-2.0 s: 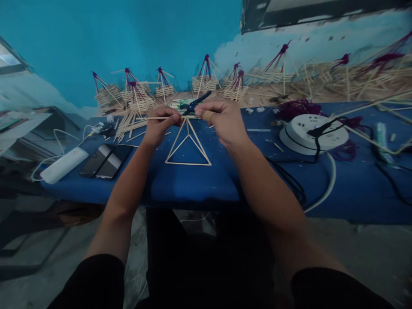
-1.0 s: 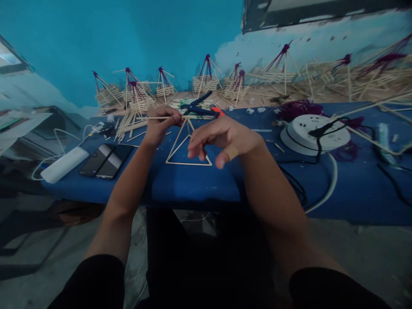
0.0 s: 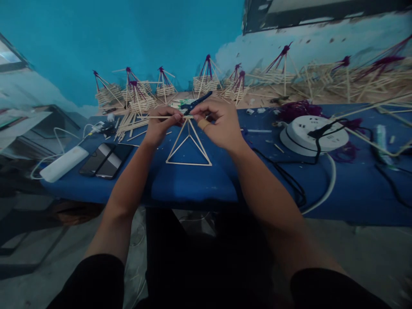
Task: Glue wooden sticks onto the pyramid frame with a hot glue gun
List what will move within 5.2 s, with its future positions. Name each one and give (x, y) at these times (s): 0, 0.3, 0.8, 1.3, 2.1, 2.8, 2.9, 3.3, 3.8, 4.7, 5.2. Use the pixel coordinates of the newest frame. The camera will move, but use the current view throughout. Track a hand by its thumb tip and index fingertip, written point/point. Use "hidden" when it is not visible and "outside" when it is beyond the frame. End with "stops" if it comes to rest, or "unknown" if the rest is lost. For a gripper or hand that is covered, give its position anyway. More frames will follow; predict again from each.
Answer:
right hand: (195, 118)/(189, 116) (194, 118)/(190, 115) (193, 120)/(190, 116) (194, 121)/(190, 117) (192, 121)/(190, 118) (191, 121)/(190, 118) (191, 121)/(190, 118) (191, 121)/(189, 118) (191, 119)/(189, 116) (189, 123)/(184, 122) (185, 121)/(185, 117)

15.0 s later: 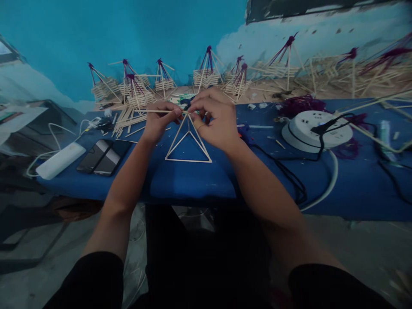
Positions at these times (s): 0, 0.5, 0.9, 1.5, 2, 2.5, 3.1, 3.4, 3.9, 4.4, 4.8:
right hand: (189, 116)/(187, 111) (187, 116)/(185, 109) (187, 116)/(184, 110) (189, 105)/(188, 111) (186, 111)/(191, 108) (185, 110)/(197, 107) (192, 100)/(193, 103) (202, 92)/(198, 98) (216, 86)/(223, 115) (279, 113)/(231, 101) (216, 94)/(210, 92)

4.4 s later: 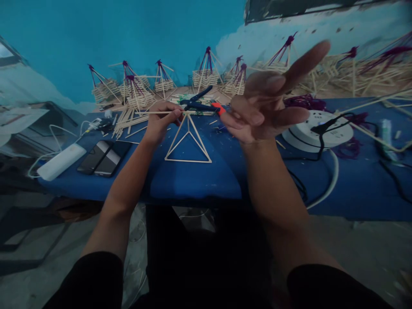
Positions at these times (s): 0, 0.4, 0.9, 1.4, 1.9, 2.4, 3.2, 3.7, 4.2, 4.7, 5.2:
wooden stick pyramid frame: (188, 142) (188, 142) (188, 142) (188, 142) (188, 142) (188, 142) (188, 140) (182, 134) (183, 143) stops
long thin wooden stick: (167, 112) (167, 112) (167, 112) (167, 111) (167, 112) (166, 111) (162, 113) (186, 95) (199, 106) (200, 105) (209, 109)
left hand: (181, 110)/(179, 114) (181, 110)/(179, 115) (182, 112)/(181, 114) (182, 112)/(179, 115) (173, 107)/(177, 110) (144, 98)/(158, 97) (185, 136)/(168, 138) (177, 114)/(174, 115) (169, 110)/(174, 107) (179, 119)/(176, 111) (176, 114)/(173, 113)
right hand: (277, 113)/(229, 101) (215, 95)/(209, 92) (189, 110)/(190, 111) (184, 113)/(192, 107) (186, 112)/(194, 109) (185, 110)/(193, 108) (189, 124)/(182, 121) (188, 124)/(186, 123) (176, 135)/(185, 132) (178, 132)/(193, 141) (182, 135)/(192, 123)

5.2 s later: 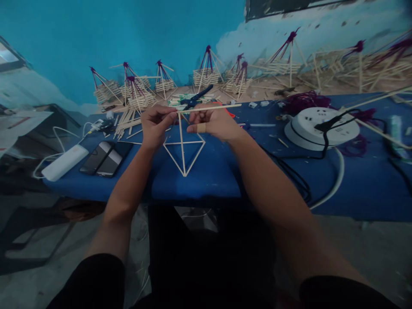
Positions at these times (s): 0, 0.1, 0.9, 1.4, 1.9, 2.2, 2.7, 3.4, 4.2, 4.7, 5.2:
long thin wooden stick: (209, 108) (210, 109) (207, 119) stops
right hand: (182, 135)/(192, 123) (184, 132)/(189, 116) (184, 117)/(187, 117) stops

